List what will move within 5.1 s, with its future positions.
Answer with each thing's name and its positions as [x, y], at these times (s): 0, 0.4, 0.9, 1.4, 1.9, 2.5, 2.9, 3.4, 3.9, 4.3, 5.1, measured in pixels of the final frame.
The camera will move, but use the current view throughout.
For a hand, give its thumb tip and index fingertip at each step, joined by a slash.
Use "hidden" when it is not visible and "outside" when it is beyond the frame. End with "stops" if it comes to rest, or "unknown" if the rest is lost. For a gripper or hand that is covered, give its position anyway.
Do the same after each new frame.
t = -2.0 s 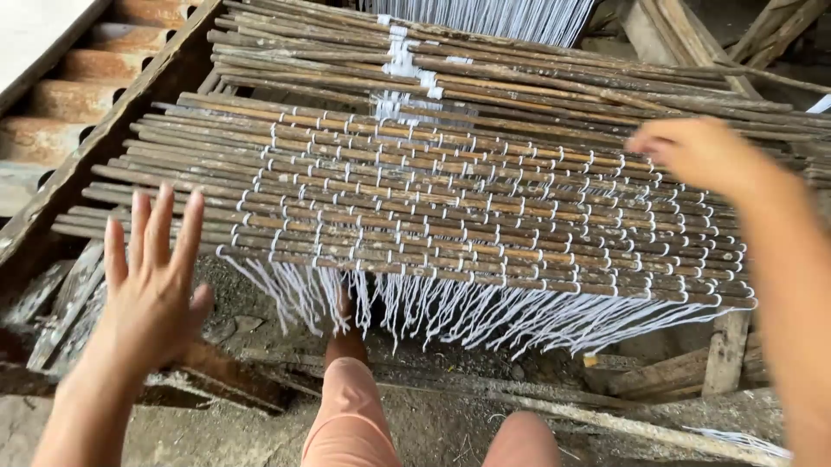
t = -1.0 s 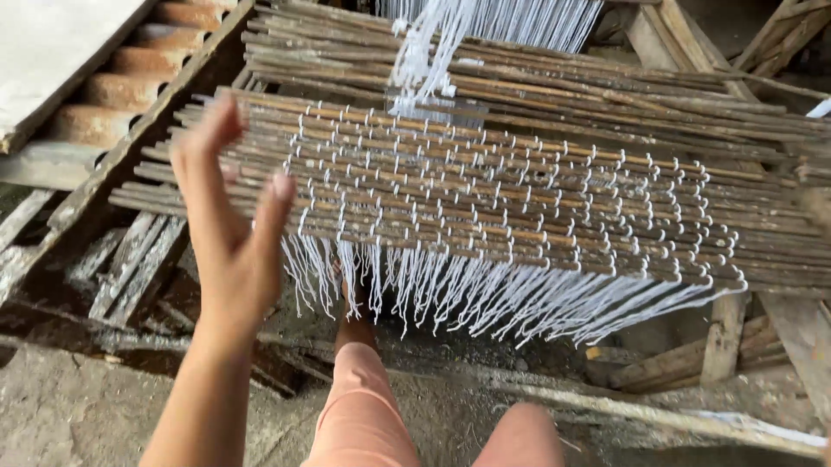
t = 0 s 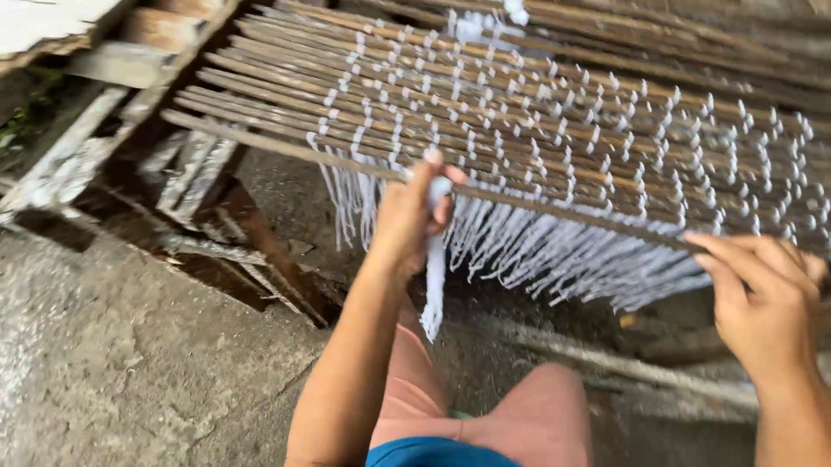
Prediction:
long thin wooden stick: [474, 192] [446, 200] [511, 218] [509, 209] [495, 214] stops
bundle of white strings: [436, 240] [370, 232] [506, 269] [493, 238] [501, 239] [498, 236] [492, 234] [459, 231] [420, 230] [417, 228] [457, 229]
left hand: [437, 153]/[464, 181] [373, 141]/[397, 165] [532, 215]/[557, 235] [502, 218]/[506, 220] [516, 235]/[517, 233] [517, 234]/[516, 237] [513, 231]/[515, 233] [475, 218]/[475, 220] [457, 219]/[458, 227] [456, 220]/[456, 232] [468, 222]/[474, 224]
right hand: [704, 251]/[692, 238] [669, 244]/[668, 230] [674, 242]/[674, 236] [680, 239]/[686, 234] [536, 240]/[525, 227] [538, 230]/[540, 227] [555, 235]/[550, 225] [547, 221]/[542, 219] [725, 264]/[704, 259] [791, 280]/[784, 284] [491, 269]/[483, 271]

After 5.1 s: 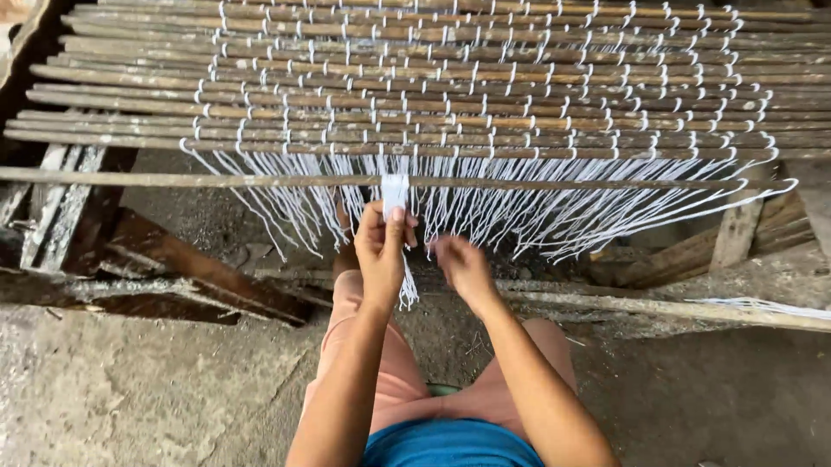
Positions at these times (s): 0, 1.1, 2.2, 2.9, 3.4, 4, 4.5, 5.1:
bundle of white strings: [395, 214] [386, 211] [383, 207] [360, 207] [361, 208] [375, 198] [369, 209] [364, 217]
left hand: [395, 211]/[402, 211] [388, 210]/[388, 203] [383, 213]/[388, 211] [357, 220]/[362, 211] [360, 203]/[365, 216] [376, 207]/[385, 213] [381, 207]/[389, 207] [377, 210]/[380, 206]
right hand: [440, 248]/[432, 252] [456, 190]/[447, 194] [404, 198]/[405, 189] [486, 191]/[472, 191] [659, 191]/[633, 206] [470, 296]/[476, 314] [409, 198]/[403, 192] [454, 187]/[440, 200]

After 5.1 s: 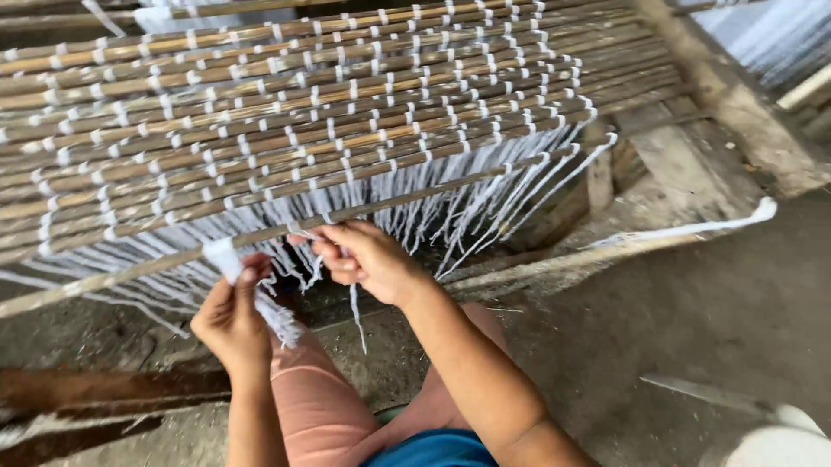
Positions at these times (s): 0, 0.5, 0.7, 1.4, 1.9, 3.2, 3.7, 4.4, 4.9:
bundle of white strings: [240, 279] [244, 277] [247, 280] [238, 267] [223, 268] [236, 266] [223, 267] stops
left hand: [254, 267]/[256, 262] [255, 270]/[258, 263] [256, 271]/[262, 267] [238, 271]/[249, 266] [216, 270]/[224, 266] [238, 273]/[244, 264] [231, 264]/[239, 264] [238, 265]/[248, 264] [224, 273]/[239, 272]
right hand: [320, 225]/[310, 242] [464, 185]/[432, 200] [445, 203]/[408, 231] [254, 267]/[253, 253] [280, 242]/[276, 240] [255, 263]/[255, 241] [331, 218]/[323, 213] [406, 197]/[373, 235] [375, 381]/[390, 380]

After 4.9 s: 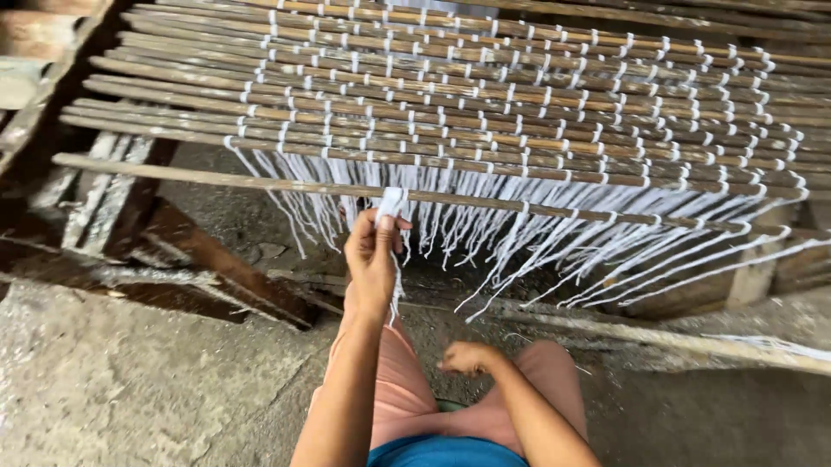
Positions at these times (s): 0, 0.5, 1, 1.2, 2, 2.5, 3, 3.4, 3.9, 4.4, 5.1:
bundle of white strings: [388, 214] [390, 212] [392, 210] [392, 208] [347, 198] [349, 203] [335, 205] [327, 206] stops
left hand: [386, 216]/[397, 219] [388, 217]/[394, 222] [392, 216]/[397, 223] [393, 215]/[398, 222] [350, 201]/[355, 206] [346, 208]/[355, 211] [331, 211]/[339, 214] [321, 219]/[337, 220] [318, 211]/[332, 214] [320, 210]/[335, 212] [308, 218]/[315, 215]
right hand: [439, 367]/[452, 373] [435, 210]/[432, 198] [436, 208]/[439, 195] [398, 212]/[398, 205] [471, 201]/[446, 207] [420, 331]/[436, 322] [363, 199]/[357, 191] [332, 204]/[335, 198] [374, 199]/[345, 203] [382, 210]/[356, 231] [352, 252]/[350, 275]

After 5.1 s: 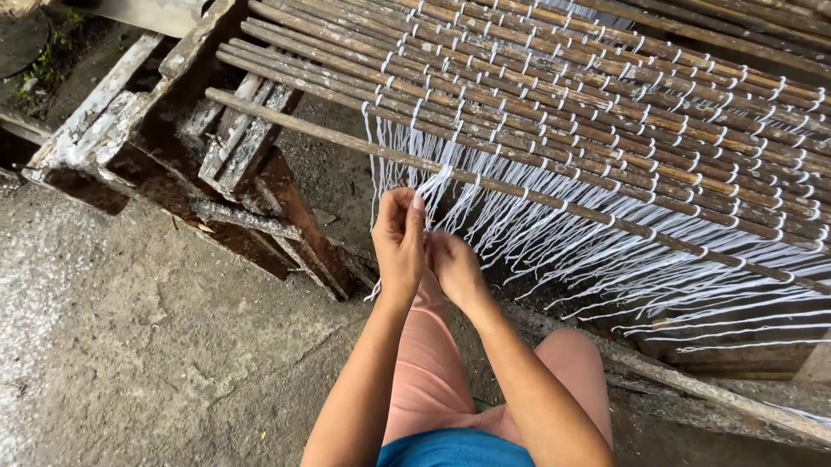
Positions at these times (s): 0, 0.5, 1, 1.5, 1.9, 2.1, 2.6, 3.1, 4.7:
bundle of white strings: [430, 192] [378, 162] [376, 175] [373, 173] [348, 162] [350, 160] hidden hidden hidden
left hand: [415, 198]/[420, 197] [365, 168]/[369, 170] [366, 185]/[374, 185] [359, 186]/[361, 184] [347, 173]/[353, 175] [350, 177]/[343, 167] unknown
right hand: [433, 239]/[425, 261] [427, 192]/[410, 185] [423, 279]/[422, 274] [372, 213]/[363, 219] [394, 195]/[379, 193] [377, 251]/[378, 210] outside outside outside

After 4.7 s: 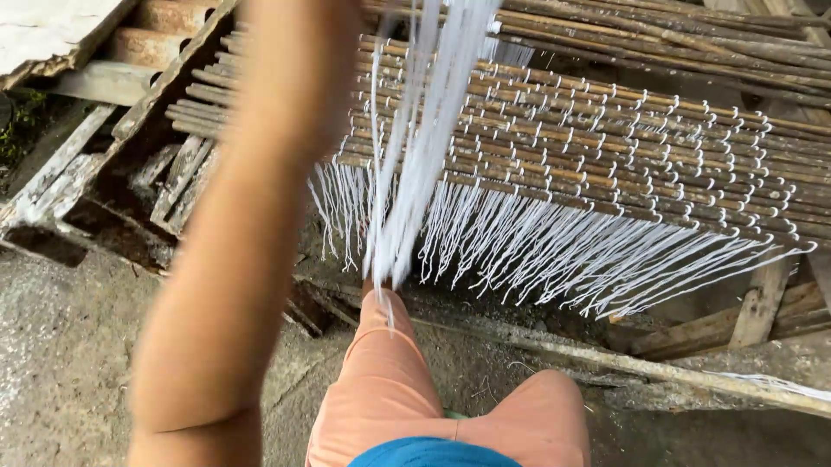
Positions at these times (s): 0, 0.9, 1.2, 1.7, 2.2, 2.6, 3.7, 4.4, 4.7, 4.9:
long thin wooden stick: hidden [498, 220] [558, 231] [527, 224] [505, 218] stops
bundle of white strings: [422, 136] [411, 263] [501, 279] [480, 239] [481, 243] [482, 240] [457, 225] [473, 231] [461, 233] [461, 232]
left hand: outside/[396, 7] [389, 195]/[413, 201] [491, 220]/[515, 225] [488, 246]/[478, 232] [481, 243]/[485, 242] [483, 241]/[484, 238] [463, 223]/[462, 224] [503, 240]/[490, 247] [487, 244]/[477, 248] [463, 235]/[463, 221]
right hand: [767, 37]/[755, 7] [632, 252]/[633, 240] [639, 251]/[638, 234] [615, 277]/[608, 267] [496, 238]/[496, 228] [505, 238]/[501, 240] [551, 234]/[529, 238] [516, 237]/[497, 237] [511, 240]/[503, 231] [496, 235]/[491, 228]

